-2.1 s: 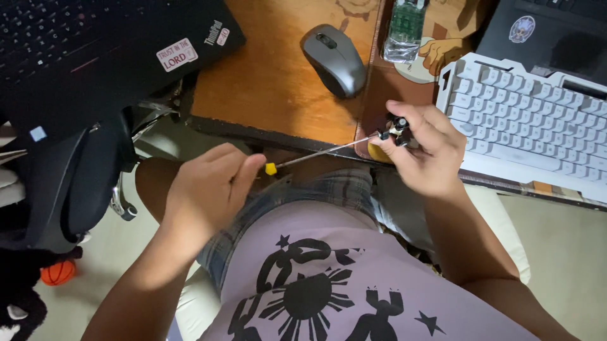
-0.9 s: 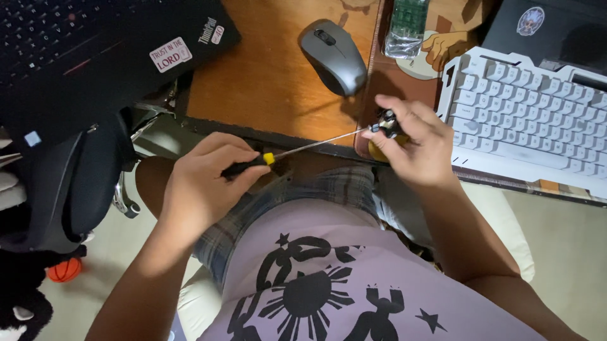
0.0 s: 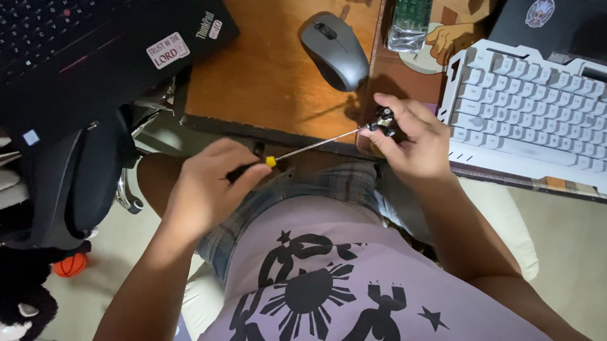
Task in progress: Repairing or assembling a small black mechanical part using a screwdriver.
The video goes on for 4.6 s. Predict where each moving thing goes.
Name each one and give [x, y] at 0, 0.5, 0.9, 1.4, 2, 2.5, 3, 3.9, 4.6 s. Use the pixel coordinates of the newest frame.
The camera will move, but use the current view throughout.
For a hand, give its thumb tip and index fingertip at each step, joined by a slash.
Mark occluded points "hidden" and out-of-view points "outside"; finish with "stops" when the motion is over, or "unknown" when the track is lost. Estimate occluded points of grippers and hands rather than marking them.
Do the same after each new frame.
black and yellow screwdriver: [280, 158] [280, 159] [280, 160] [278, 155] [281, 139] [261, 127] [258, 121] [260, 77] [215, 51]
black multi-armed part with white core: [383, 120] [382, 122] [381, 123] [379, 122] [378, 115] [367, 113] [368, 111] hidden [370, 103]
small metal screw with spring: hidden hidden hidden hidden [356, 109] [343, 109] [340, 105] hidden [359, 121]
left hand: [264, 167]/[254, 159] [261, 164]/[253, 162] [265, 171]/[251, 160] [270, 170]/[253, 150] [272, 146]/[261, 139] [250, 136]/[236, 123] [248, 129]/[236, 117] [255, 90]/[255, 68] [341, 128]/[339, 118]
right hand: [367, 131]/[378, 99] [366, 133]/[376, 100] [366, 133]/[375, 101] [364, 133]/[374, 99] [359, 127]/[369, 98] [355, 124]/[358, 102] [360, 119]/[363, 103] [347, 110]/[353, 102] [360, 123]/[370, 112]

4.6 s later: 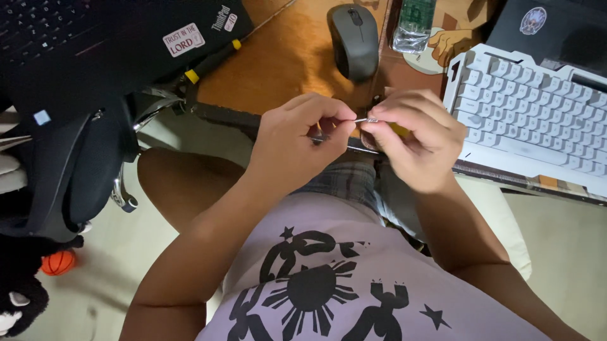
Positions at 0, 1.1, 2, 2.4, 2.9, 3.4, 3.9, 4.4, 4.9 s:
small metal screw with spring: [365, 119] [362, 124] [377, 131] [345, 145] [320, 132] [316, 105] [311, 94] [337, 107] hidden
left hand: [348, 126]/[347, 116] [353, 123]/[349, 111] [368, 134]/[364, 121] [342, 156]/[339, 148] [313, 137]/[311, 129] [310, 115]/[307, 99] [312, 95]/[304, 91] [337, 109]/[336, 101] [299, 72]/[292, 66]
right hand: [366, 122]/[377, 111] [390, 117]/[398, 104] [376, 135]/[386, 123] [346, 156]/[351, 149] [352, 116]/[364, 79] [329, 125]/[338, 102] [369, 121]/[379, 85] [373, 119]/[385, 91] [370, 113]/[386, 70]

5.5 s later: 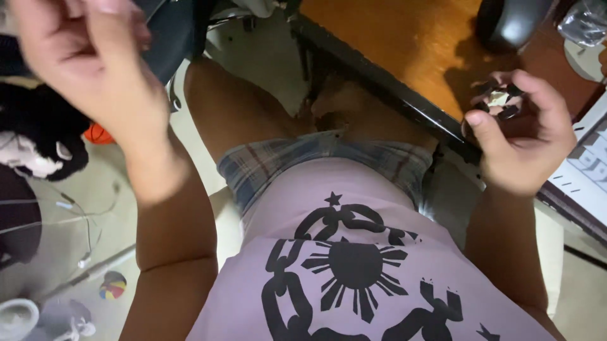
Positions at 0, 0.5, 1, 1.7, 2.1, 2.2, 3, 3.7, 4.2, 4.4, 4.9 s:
black multi-armed part with white core: [497, 99] [480, 98] [443, 104] [239, 104] [175, 126] [172, 128] [147, 111] [194, 76] [135, 87] [134, 95] [152, 98]
small metal screw with spring: hidden [178, 28] [275, 62] [207, 59] [137, 71] [136, 74] [118, 60] [106, 22] [114, 105] [131, 110] [151, 105]
left hand: outside/[101, 4] [169, 31]/[153, 36] [258, 64]/[255, 72] [199, 62]/[218, 66] [128, 71]/[147, 85] [126, 73]/[146, 90] [100, 68]/[129, 58] [90, 37]/[130, 40] [129, 123]/[91, 127] [146, 120]/[105, 117] [149, 113]/[131, 122]
right hand: [475, 117]/[515, 85] [455, 107]/[489, 84] [413, 125]/[450, 75] [288, 50]/[291, 32] [268, 6]/outside [276, 12]/[276, 1] [281, 12]/[279, 9] [216, 100]/[209, 50] [189, 120]/[176, 47] [198, 130]/[190, 51] [207, 141]/[202, 63]

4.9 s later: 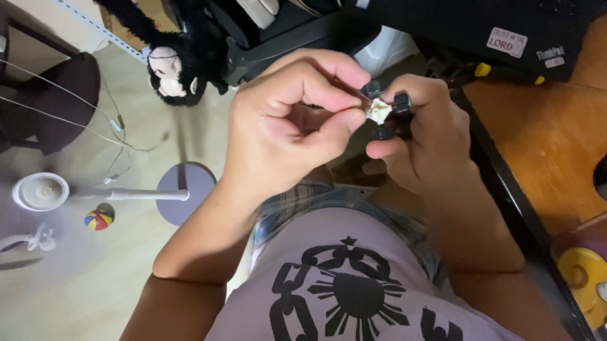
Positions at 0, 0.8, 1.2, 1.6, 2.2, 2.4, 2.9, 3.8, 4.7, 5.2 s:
black multi-armed part with white core: [380, 110] [379, 126] [381, 118] [346, 108] [341, 133] [351, 136] [358, 165] [349, 157] [358, 141] [367, 146]
small metal screw with spring: [366, 112] [362, 123] [366, 111] [343, 68] [374, 125] [387, 130] [381, 134] hidden [367, 107] hidden
small black plastic cap: hidden hidden hidden hidden [384, 126] [399, 129] [395, 137] [376, 134] [362, 112] [361, 115]
left hand: [355, 115]/[345, 116] [352, 125]/[349, 120] [352, 116]/[355, 107] [338, 75]/[339, 66] [371, 133]/[366, 121] [382, 135]/[377, 121] [372, 139]/[376, 135] [367, 142]/[363, 134] [366, 122]/[363, 109] [362, 123]/[357, 113]
right hand: [366, 153]/[394, 96] [364, 167]/[394, 114] [369, 151]/[394, 105] [365, 148]/[358, 109] [380, 131]/[398, 93] [392, 135]/[410, 100] [391, 151]/[404, 123] [381, 142]/[368, 118] [344, 154]/[364, 125] [358, 145]/[375, 131]

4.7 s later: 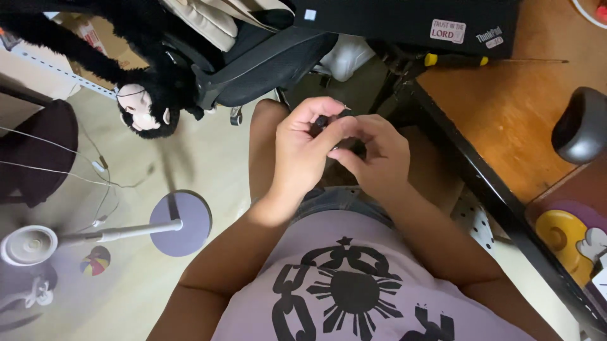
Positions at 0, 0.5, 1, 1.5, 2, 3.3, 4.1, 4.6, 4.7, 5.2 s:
black multi-armed part with white core: [343, 142] [352, 146] [355, 122] [356, 125] [351, 128] [348, 130] [349, 137] [350, 138] [352, 137] [350, 143]
small metal screw with spring: [346, 108] hidden hidden hidden hidden hidden [334, 130] [336, 134] stops
small black plastic cap: [341, 114] [342, 116] [337, 136] [346, 145] [350, 148] [336, 127] [339, 131] [340, 133] [341, 135] [342, 142]
left hand: [347, 122]/[342, 111] [345, 124]/[338, 115] [337, 147]/[332, 132] [347, 152]/[341, 138] [350, 157]/[342, 142] [332, 132]/[326, 119] [329, 133]/[329, 125] [333, 137]/[329, 121] [330, 134]/[325, 129] [331, 145]/[332, 136]
right hand: [332, 156]/[346, 126] [344, 146]/[357, 131] [362, 134]/[371, 123] [359, 137]/[374, 116] [359, 136]/[367, 116] [350, 147]/[356, 119] [353, 148]/[358, 133] [358, 148]/[362, 127] [356, 150]/[365, 129] [366, 141]/[355, 129]

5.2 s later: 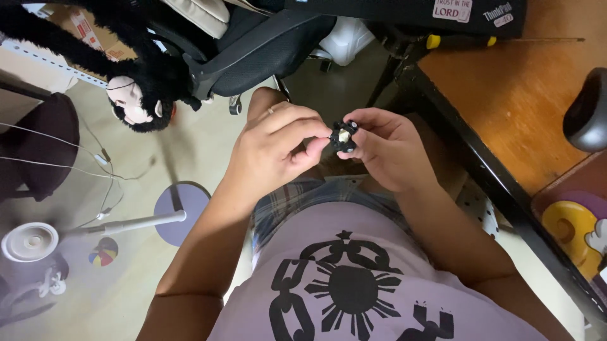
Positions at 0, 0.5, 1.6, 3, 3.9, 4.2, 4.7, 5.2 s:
black and yellow screwdriver: [497, 41] [497, 41] [497, 41] [417, 151] [387, 148] [384, 156] [383, 147] [371, 154]
black multi-armed part with white core: [344, 136] [346, 131] [455, 136] [559, 149] [530, 166] [528, 163] [505, 160] [501, 161]
small black plastic cap: [334, 136] [334, 129] hidden [545, 148] [510, 158] [509, 157] [490, 154] [487, 155]
left hand: [323, 140]/[323, 131] [326, 135]/[319, 125] [447, 83]/[443, 74] [361, 166]/[374, 141] [347, 150]/[345, 143] [350, 157]/[355, 148] [354, 152]/[358, 134] [351, 163]/[349, 153]
right hand: [360, 133]/[350, 121] [353, 144]/[357, 128] [474, 133]/[461, 118] [536, 157]/[559, 155] [491, 160]/[513, 150] [489, 161]/[509, 148] [472, 161]/[490, 148] [470, 160]/[485, 148]

